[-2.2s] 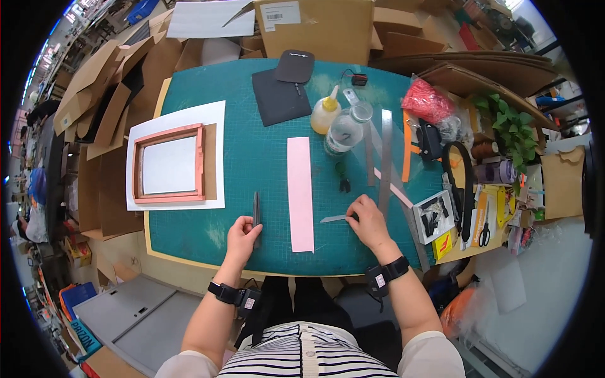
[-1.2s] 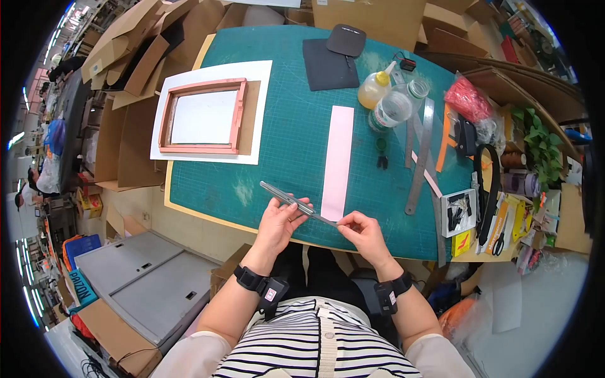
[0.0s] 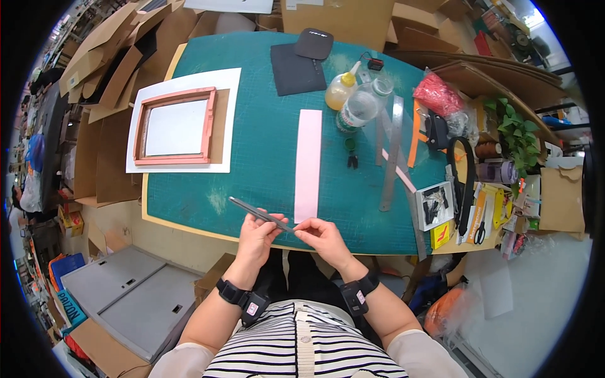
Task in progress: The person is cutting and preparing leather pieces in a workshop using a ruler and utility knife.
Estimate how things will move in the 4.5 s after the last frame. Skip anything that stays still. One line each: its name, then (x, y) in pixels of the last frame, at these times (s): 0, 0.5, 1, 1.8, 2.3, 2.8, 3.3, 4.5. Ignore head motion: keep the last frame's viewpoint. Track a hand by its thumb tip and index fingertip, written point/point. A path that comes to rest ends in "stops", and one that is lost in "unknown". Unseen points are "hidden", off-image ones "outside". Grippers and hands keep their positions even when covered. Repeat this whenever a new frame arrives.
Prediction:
silver utility knife handle: (256, 212) (232, 215) (237, 213) (238, 211) (243, 210) (244, 211) (243, 211) (273, 212)
thin knife blade: (286, 229) (271, 229) (273, 228) (277, 225) (284, 225) (284, 225) (284, 225) (256, 194)
small black knife slider: (350, 162) (350, 162) (350, 162) (338, 197) (292, 230) (291, 232) (292, 231) (277, 223)
small black knife end cap: (355, 162) (355, 162) (364, 171) (362, 179) stops
left hand: (273, 223)/(263, 211) (248, 223)/(239, 211) (252, 223)/(244, 210) (254, 219)/(246, 209) (260, 217)/(252, 207) (260, 218)/(252, 208) (260, 217)/(252, 208) (274, 223)/(288, 216)
right hand: (296, 232)/(295, 231) (358, 169)/(361, 165) (361, 171)/(364, 170) (337, 184)/(337, 187) (302, 228)/(298, 229) (302, 230)/(297, 229) (303, 229)/(299, 227) (284, 228)/(287, 239)

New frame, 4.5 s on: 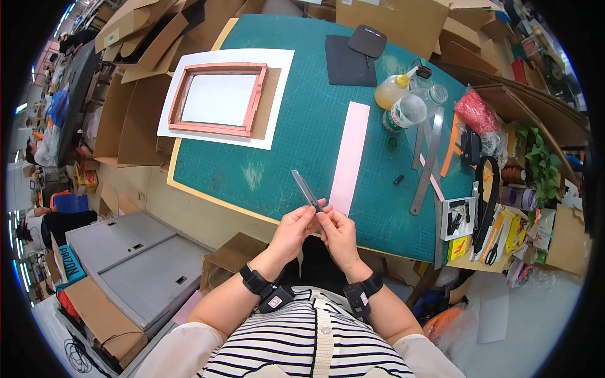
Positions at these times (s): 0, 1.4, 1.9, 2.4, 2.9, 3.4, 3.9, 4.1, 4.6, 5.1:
silver utility knife handle: (310, 197) (288, 195) (289, 202) (289, 216) (348, 216) (416, 218) (401, 253) (348, 295) (307, 226) (325, 227)
thin knife blade: (296, 176) (254, 182) (250, 182) (254, 184) (352, 170) hidden hidden hidden hidden hidden
small black knife slider: (318, 207) (287, 193) (287, 197) (289, 207) hidden hidden hidden hidden hidden hidden
small black knife end cap: (398, 180) (375, 189) (322, 221) (320, 243) (342, 254) hidden hidden hidden hidden hidden
long steel ruler: (431, 161) (431, 161) (431, 161) (431, 161) (431, 161) (425, 164) (411, 199) (365, 231) (323, 160) (329, 159)
left hand: (310, 207)/(323, 203) (285, 195)/(288, 191) (285, 201)/(288, 196) (291, 217)/(296, 208) (334, 221)/(338, 216) (332, 195)/(350, 163) (312, 190)/(330, 160) (320, 176)/(335, 158) (307, 158)/(329, 141) (318, 165)/(333, 143)
right hand: (318, 214)/(319, 225) (372, 190)/(376, 194) (329, 224)/(326, 220) (324, 244)/(326, 230) (337, 229)/(334, 217) (399, 212)/(406, 221) (383, 249)/(388, 249) (326, 295)/(337, 293) (296, 227)/(299, 225) (317, 232)/(325, 225)

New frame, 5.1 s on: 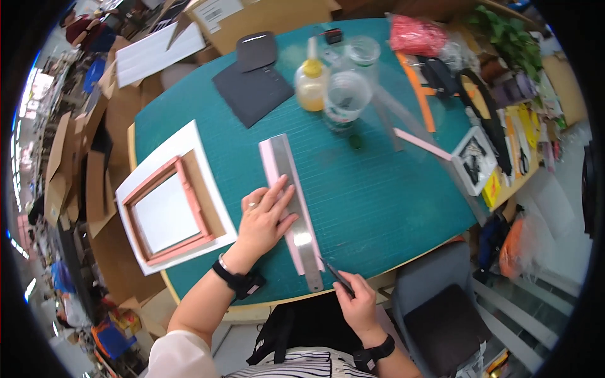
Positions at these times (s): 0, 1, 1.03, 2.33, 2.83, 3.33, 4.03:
silver utility knife handle: (340, 280) (381, 182) stops
long steel ruler: (297, 210) (287, 203) (287, 203) (268, 224) (266, 218) stops
short steel ruler with orange loop: (388, 125) (452, 152) (451, 167) (290, 160) (286, 154) (283, 153) (281, 153)
left hand: (293, 219)/(290, 188) (294, 226)/(291, 191) (295, 227)/(292, 192) (279, 243)/(269, 205) stops
right hand: (337, 284)/(341, 273) (452, 162)/(452, 159) (452, 174)/(450, 170) (304, 165)/(298, 158) (300, 158)/(287, 147) stops

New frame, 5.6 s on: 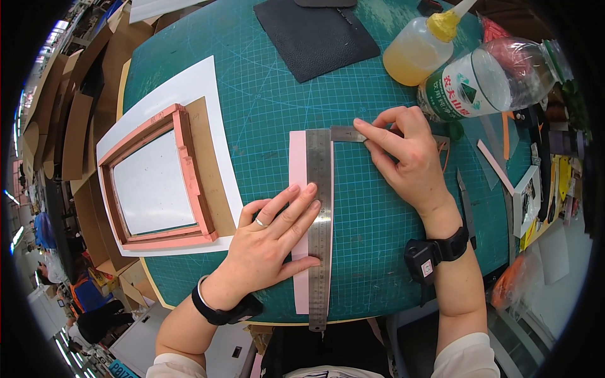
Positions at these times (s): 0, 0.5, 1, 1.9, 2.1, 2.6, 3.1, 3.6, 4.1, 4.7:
long steel ruler: (320, 229) (320, 229) (320, 230) (319, 229) (322, 231) (321, 239) (321, 242) (320, 242) (323, 244) (330, 227)
short steel ruler with orange loop: (373, 135) (373, 135) (373, 136) (372, 136) (379, 141) (378, 241) (370, 241) (371, 239) (376, 239) (361, 228)

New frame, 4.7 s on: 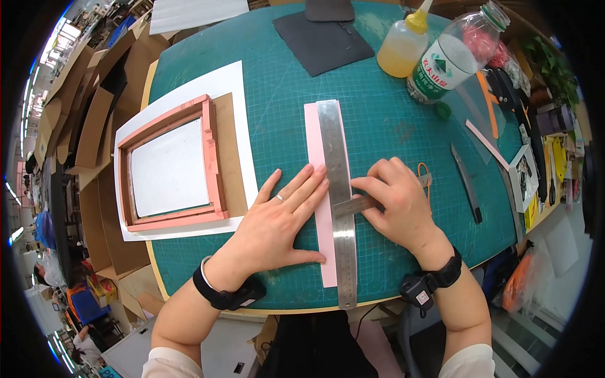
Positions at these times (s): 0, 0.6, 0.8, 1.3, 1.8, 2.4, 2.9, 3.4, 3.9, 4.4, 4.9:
long steel ruler: (340, 202) (339, 198) (339, 197) (338, 198) (340, 200) (339, 199) (339, 192) stops
short steel ruler with orange loop: (369, 201) (362, 202) (363, 201) (360, 201) (359, 200) (361, 192) (402, 126) (422, 108) (377, 105) (373, 102) (371, 102)
left hand: (325, 262)/(326, 181) (326, 260)/(328, 180) (326, 258)/(327, 180) (324, 262)/(325, 179) (320, 261)/(325, 178) (319, 255)/(327, 173) (334, 240)/(337, 174) (337, 240)/(334, 173) (338, 241)/(330, 170) (336, 241)/(335, 172) (338, 243)/(338, 175)
right hand: (364, 198)/(360, 184) (362, 196)/(358, 183) (365, 198)/(359, 185) (365, 198)/(359, 186) (364, 195)/(362, 190) (362, 190)/(360, 183) (391, 139)/(396, 119) (413, 107)/(412, 90) (375, 109)/(370, 95) (373, 107)/(367, 93) (372, 106)/(364, 93)

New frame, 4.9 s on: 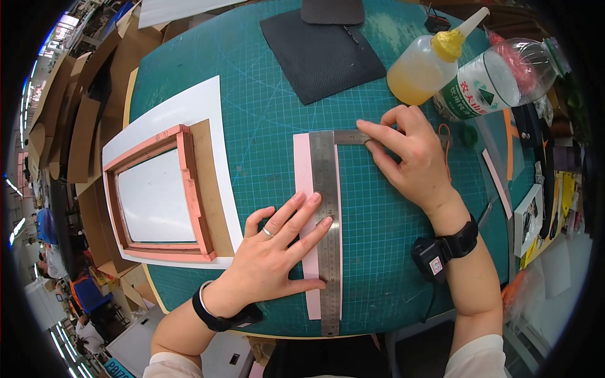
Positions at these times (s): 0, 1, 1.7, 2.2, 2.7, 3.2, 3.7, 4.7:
short steel ruler with orange loop: (374, 138) (373, 138) (374, 138) (384, 218) (379, 229) (388, 178) (375, 133) (373, 131)
right hand: (375, 143)/(367, 127) (375, 143)/(367, 125) (374, 143)/(366, 126) (385, 225)/(381, 209) (379, 233)/(375, 221) (393, 185)/(393, 169) (375, 139)/(376, 127) (373, 135)/(373, 123)

